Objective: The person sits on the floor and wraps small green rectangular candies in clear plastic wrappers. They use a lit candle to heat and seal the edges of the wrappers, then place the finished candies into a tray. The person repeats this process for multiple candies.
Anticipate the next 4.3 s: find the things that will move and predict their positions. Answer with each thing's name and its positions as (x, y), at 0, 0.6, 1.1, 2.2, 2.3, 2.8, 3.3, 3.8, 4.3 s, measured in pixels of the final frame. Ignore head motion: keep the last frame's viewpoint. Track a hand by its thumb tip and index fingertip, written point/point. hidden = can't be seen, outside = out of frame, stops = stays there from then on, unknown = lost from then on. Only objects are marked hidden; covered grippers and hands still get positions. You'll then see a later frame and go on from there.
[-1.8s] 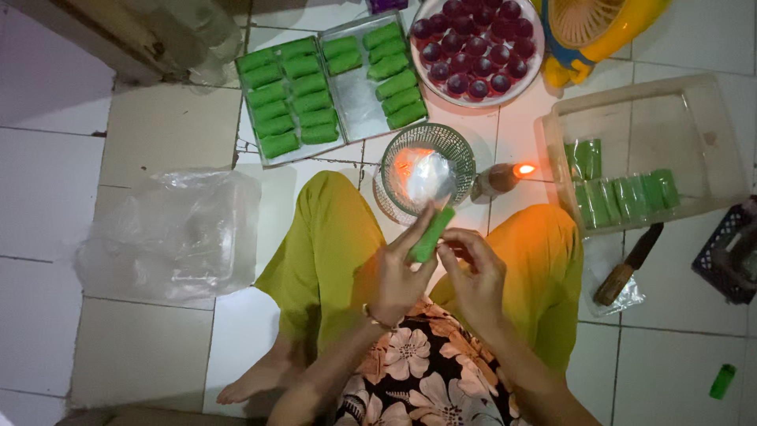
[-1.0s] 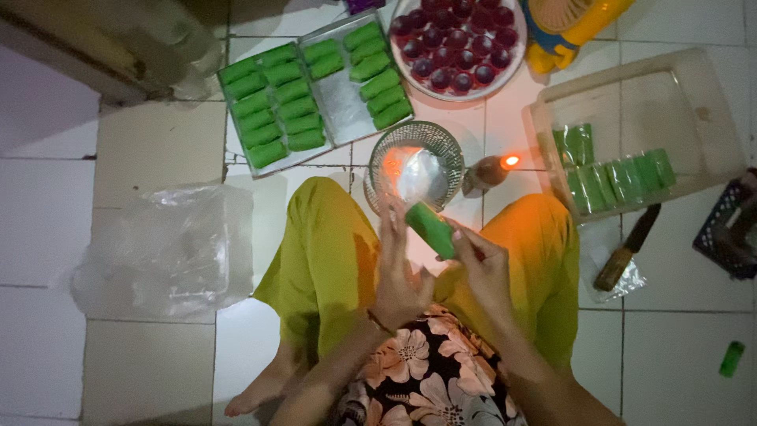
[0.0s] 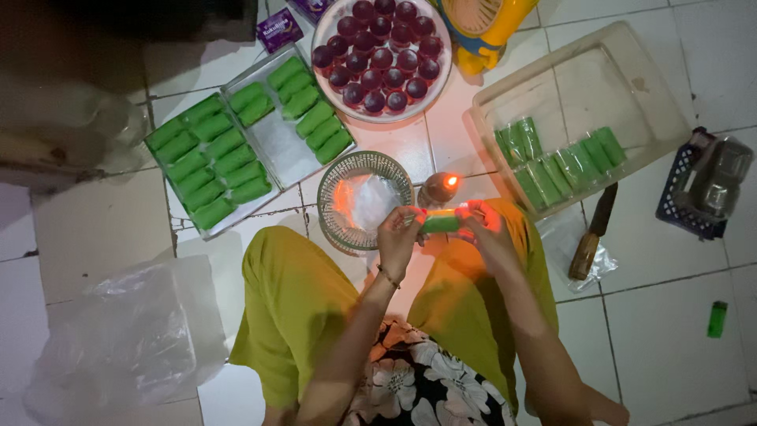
green roll candy in clear wrapper: (441, 221) (430, 209) (436, 206) (445, 205) (447, 204) (452, 212) (452, 215) (449, 199) (459, 198)
left hand: (420, 217)/(420, 216) (411, 206)/(409, 205) (416, 203)/(415, 202) (425, 200)/(424, 199) (428, 200)/(427, 199) (434, 210)/(428, 210) (434, 211)/(427, 211) (430, 192)/(424, 195) (440, 196)/(434, 195)
right hand: (463, 213)/(461, 210) (455, 197)/(445, 196) (459, 193)/(449, 195) (471, 192)/(462, 194) (474, 190)/(464, 193) (480, 195)/(475, 203) (473, 192)/(472, 196) (472, 189)/(476, 184) (483, 187)/(487, 186)

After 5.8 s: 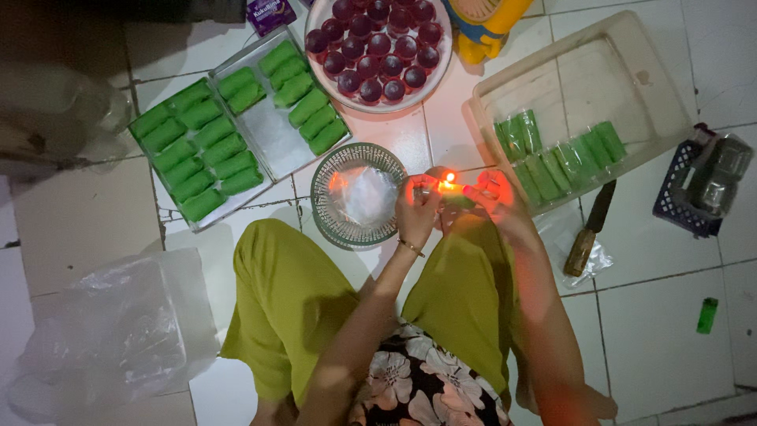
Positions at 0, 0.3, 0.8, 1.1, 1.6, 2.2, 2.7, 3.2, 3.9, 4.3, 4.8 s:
green roll candy in clear wrapper: (459, 196) (461, 204) (460, 209) (457, 200) (466, 202) (476, 221) (485, 236) (507, 201) (546, 126) stops
left hand: (436, 191)/(429, 182) (439, 196)/(433, 188) (440, 195)/(434, 190) (432, 188)/(427, 182) (442, 194)/(436, 185) (460, 206)/(453, 202) (465, 217)/(459, 200) (480, 197)/(471, 181) (479, 210)/(477, 199) (476, 213)/(475, 201) (465, 220)/(466, 208)
right hand: (468, 191)/(477, 181) (473, 193)/(480, 187) (469, 187)/(466, 194) (470, 183)/(469, 183) (479, 188)/(478, 185) (478, 197)/(466, 210) (487, 200)/(473, 217) (510, 197)/(505, 189) (537, 126)/(539, 114) (507, 148)/(495, 127) (528, 153)/(522, 137)

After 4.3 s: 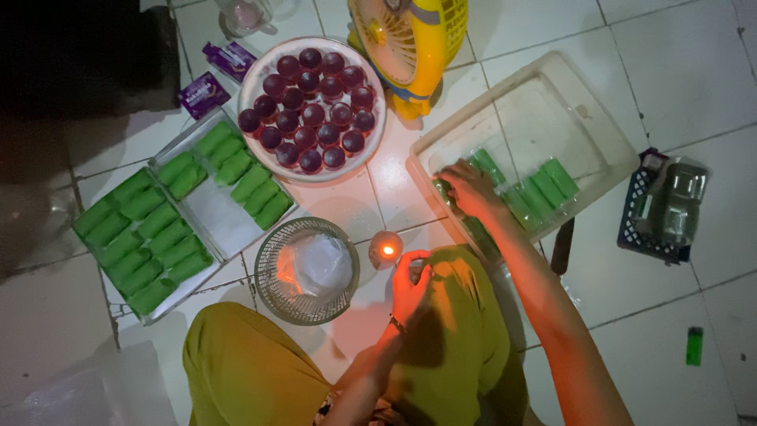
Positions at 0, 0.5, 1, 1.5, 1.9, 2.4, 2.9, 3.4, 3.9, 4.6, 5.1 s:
green roll candy: (187, 181) (187, 181) (187, 181) (187, 181) (187, 181) (187, 181) (187, 181) (187, 181) (187, 181) (198, 187) (212, 192)
clear plastic wrapper: hidden hidden hidden (315, 252) (296, 268) (251, 259) (244, 257) (248, 254) (261, 282) (206, 288) (201, 285)
left hand: (429, 268)/(426, 256) (417, 278)/(417, 265) (313, 319)/(311, 311) (267, 343)/(266, 333) (348, 340)/(353, 332) (367, 340)/(373, 334) (362, 335)/(368, 330) (296, 289)/(299, 284) (259, 282)/(263, 281) (208, 296)/(215, 284) (195, 298)/(211, 282)
right hand: (454, 195)/(438, 177) (467, 205)/(459, 191) (325, 296)/(332, 284) (326, 253)/(326, 252) (310, 258)/(312, 252) (268, 250)/(266, 244) (258, 251)/(262, 244) (269, 254)/(272, 250) (247, 264)/(257, 257) (211, 185)/(202, 178) (227, 195)/(205, 179)

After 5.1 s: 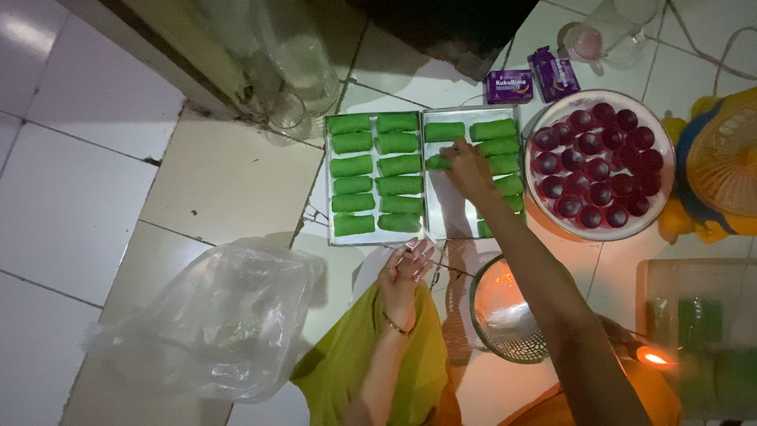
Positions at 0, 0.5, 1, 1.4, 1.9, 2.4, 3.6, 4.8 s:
green roll candy: (441, 161) (458, 240) (475, 309) (478, 320) (496, 329) (481, 358) (492, 400) (488, 406)
clear plastic wrapper: (412, 243) (422, 264) (443, 301) (445, 303) (456, 310) (448, 315) (479, 372) (477, 377)
left hand: (408, 252)/(414, 244) (416, 269)/(424, 251) (445, 303)/(453, 281) (445, 302)/(455, 282) (446, 310)/(454, 289) (434, 314)/(448, 286) (468, 324)/(489, 326) (475, 340)/(494, 337)
right hand: (448, 171)/(444, 147) (454, 244)/(456, 229) (464, 312)/(475, 285) (467, 319)/(477, 297) (482, 327)/(493, 303) (459, 358)/(477, 322) (491, 416)/(487, 378) (500, 412)/(501, 397)

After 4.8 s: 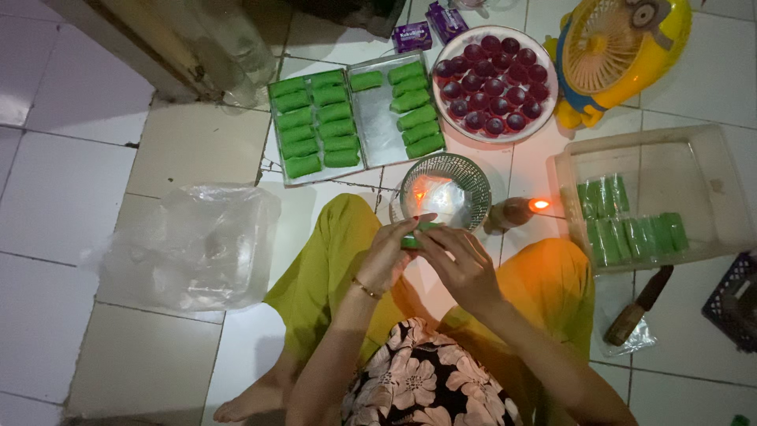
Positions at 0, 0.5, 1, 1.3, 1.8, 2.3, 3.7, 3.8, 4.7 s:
green roll candy: (413, 241) (420, 247) (424, 251) (431, 255) (434, 235) (448, 223) (506, 228) (505, 227) (506, 221)
clear plastic wrapper: (413, 240) (420, 247) (424, 251) (431, 254) (435, 235) (448, 223) (507, 226) (506, 225) (506, 219)
left hand: (412, 221)/(431, 221) (413, 215)/(438, 223) (417, 229)/(435, 241) (412, 227)/(428, 244) (445, 245)/(446, 219) (461, 276)/(462, 230) (487, 220)/(483, 217) (486, 219)/(482, 217) (489, 214)/(482, 214)
right hand: (428, 253)/(420, 231) (437, 258)/(429, 238) (437, 263)/(428, 238) (437, 257)/(435, 236) (450, 251)/(449, 239) (463, 259)/(461, 240) (532, 226)/(525, 227) (532, 226)/(523, 226) (533, 221)/(523, 218)

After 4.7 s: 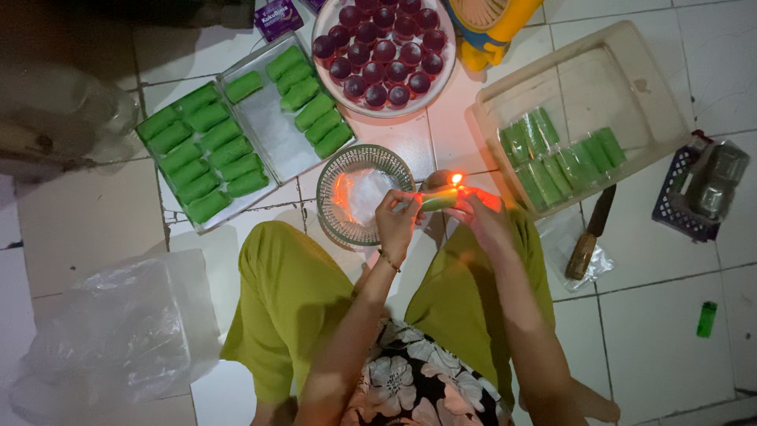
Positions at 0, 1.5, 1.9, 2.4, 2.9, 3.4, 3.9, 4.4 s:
green roll candy: (439, 200) (456, 201) (459, 210) (450, 199) (455, 196) (456, 201) (458, 210) (456, 200)
clear plastic wrapper: (439, 198) (456, 199) (456, 209) (450, 198) (455, 195) (453, 199) (454, 207) (455, 198)
left hand: (419, 198)/(413, 200) (437, 199)/(429, 199) (441, 208)/(432, 206) (429, 199)/(422, 198) (434, 192)/(428, 193) (445, 202)/(438, 199) (447, 210)/(439, 206) (435, 197)/(429, 191)
right hand: (467, 192)/(457, 190) (484, 194)/(477, 196) (480, 198)/(485, 199) (483, 193)/(480, 185) (488, 188)/(486, 179) (475, 194)/(483, 183) (466, 199)/(468, 190) (475, 190)/(473, 189)

